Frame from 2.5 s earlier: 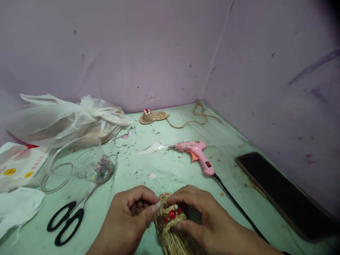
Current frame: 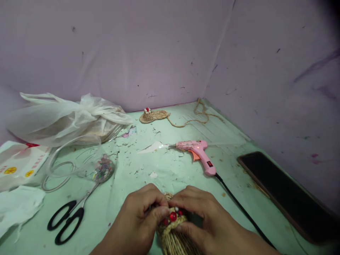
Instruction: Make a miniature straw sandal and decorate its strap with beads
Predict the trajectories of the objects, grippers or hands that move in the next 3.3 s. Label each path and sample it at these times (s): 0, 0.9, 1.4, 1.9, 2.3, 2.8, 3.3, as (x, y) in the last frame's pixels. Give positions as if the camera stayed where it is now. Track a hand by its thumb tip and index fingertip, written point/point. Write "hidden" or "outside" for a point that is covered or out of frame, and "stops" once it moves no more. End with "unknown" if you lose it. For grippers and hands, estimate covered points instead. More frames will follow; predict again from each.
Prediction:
miniature straw sandal with beaded strap: (175, 234) (176, 234) (169, 230) stops
small white pearl bead: hidden hidden hidden hidden (140, 189) (143, 198) (144, 199)
left hand: (164, 206)/(165, 220) (172, 207)/(166, 212) (131, 171)/(129, 176) (140, 169)/(144, 171) (144, 187)/(144, 191) (143, 195)/(144, 204) (148, 200)/(149, 203)
right hand: (174, 226)/(161, 211) (177, 223)/(171, 177) (206, 188)/(197, 174) (211, 169)/(208, 165) (189, 176)/(180, 175) (146, 200)/(136, 200) (145, 200)/(139, 204)

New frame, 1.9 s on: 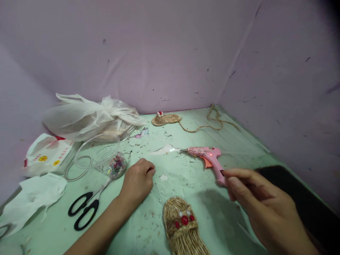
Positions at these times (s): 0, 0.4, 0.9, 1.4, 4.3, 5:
small white pearl bead: hidden (157, 187) (159, 196) (159, 197) (146, 178) (163, 214)
left hand: (151, 170)/(155, 172) (162, 186)/(159, 191) (161, 193)/(158, 203) (165, 199)/(163, 203) (146, 179)/(146, 182) (160, 214)/(163, 218)
right hand: (226, 177)/(222, 173) (205, 181)/(194, 179) (162, 199)/(152, 197) (160, 199)/(154, 203) unknown

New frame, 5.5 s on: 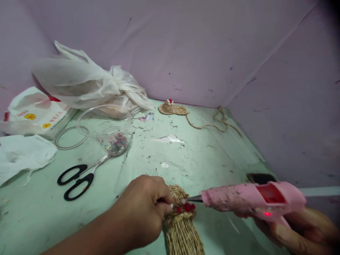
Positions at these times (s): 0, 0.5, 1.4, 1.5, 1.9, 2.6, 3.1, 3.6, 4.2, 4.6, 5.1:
pink hot glue gun: hidden (244, 186) (243, 181) (242, 181) (235, 176) (217, 163) stops
miniature straw sandal with beaded strap: (181, 225) (181, 225) (181, 225) (181, 225) (181, 225) (181, 225) (181, 232) (182, 234) (184, 240) (186, 243) (188, 245)
small white pearl bead: (172, 206) (177, 205) stops
left hand: (166, 206)/(171, 215) (172, 204)/(176, 215) (171, 193)/(170, 198) (173, 196)/(171, 200) (175, 199)/(172, 202) (181, 209)/(173, 203) (191, 211)/(179, 204) (186, 208)/(178, 206) (187, 207)/(176, 209) (190, 206)/(175, 210) (191, 206)/(178, 210)

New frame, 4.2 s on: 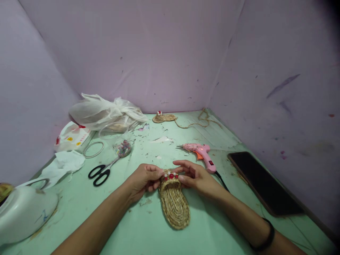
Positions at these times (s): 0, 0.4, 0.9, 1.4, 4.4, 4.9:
miniature straw sandal with beaded strap: (174, 201) (174, 201) (174, 201) (174, 201) (161, 173) (161, 173)
clear plastic cup of colorful beads: (122, 146) (122, 146) (122, 146) (122, 146) (136, 155) (134, 153)
left hand: (168, 172)/(164, 179) (169, 171)/(163, 178) (168, 169)/(165, 179) (171, 171)/(165, 178) (120, 137)/(127, 135) (117, 135)/(124, 134)
right hand: (176, 179)/(173, 165) (176, 177)/(173, 165) (177, 174)/(173, 165) (177, 174)/(172, 166) (125, 151)/(119, 156) (127, 152)/(124, 155)

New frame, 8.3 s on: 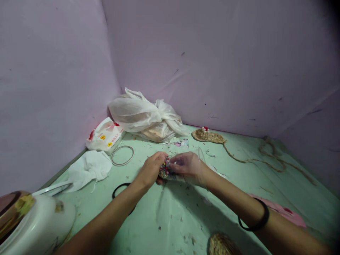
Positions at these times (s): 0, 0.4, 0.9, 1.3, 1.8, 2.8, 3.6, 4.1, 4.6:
clear plastic cup of colorful beads: (181, 168) (181, 170) (183, 171) (183, 173) (183, 173) (183, 173) (182, 174) (171, 170) (169, 172)
left hand: (167, 155)/(170, 158) (165, 154)/(170, 159) (164, 155)/(169, 160) (165, 155)/(170, 160) (166, 155)/(170, 160) (165, 154)/(170, 160) (163, 153)/(170, 166) (160, 157)/(162, 158) (195, 194)/(199, 193)
right hand: (170, 167)/(169, 171) (173, 172)/(173, 172) (185, 171)/(184, 169) (172, 165)/(172, 168) (162, 168)/(164, 170) (159, 175)/(163, 176) (159, 170)/(165, 173) (173, 152)/(172, 149) (248, 202)/(224, 209)

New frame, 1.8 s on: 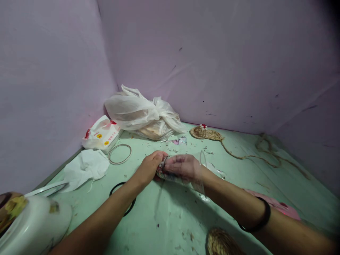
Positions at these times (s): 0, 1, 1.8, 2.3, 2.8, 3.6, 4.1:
clear plastic cup of colorful beads: (181, 171) (181, 170) (179, 171) (169, 167) (167, 170) stops
left hand: (164, 153)/(168, 158) (163, 152)/(168, 158) (161, 151)/(167, 164) (158, 156)/(159, 156) (192, 191)/(196, 190) outside unknown
right hand: (160, 166)/(162, 168) (156, 173)/(161, 174) (157, 168)/(162, 171) (171, 150)/(169, 147) (245, 198)/(222, 205) unknown

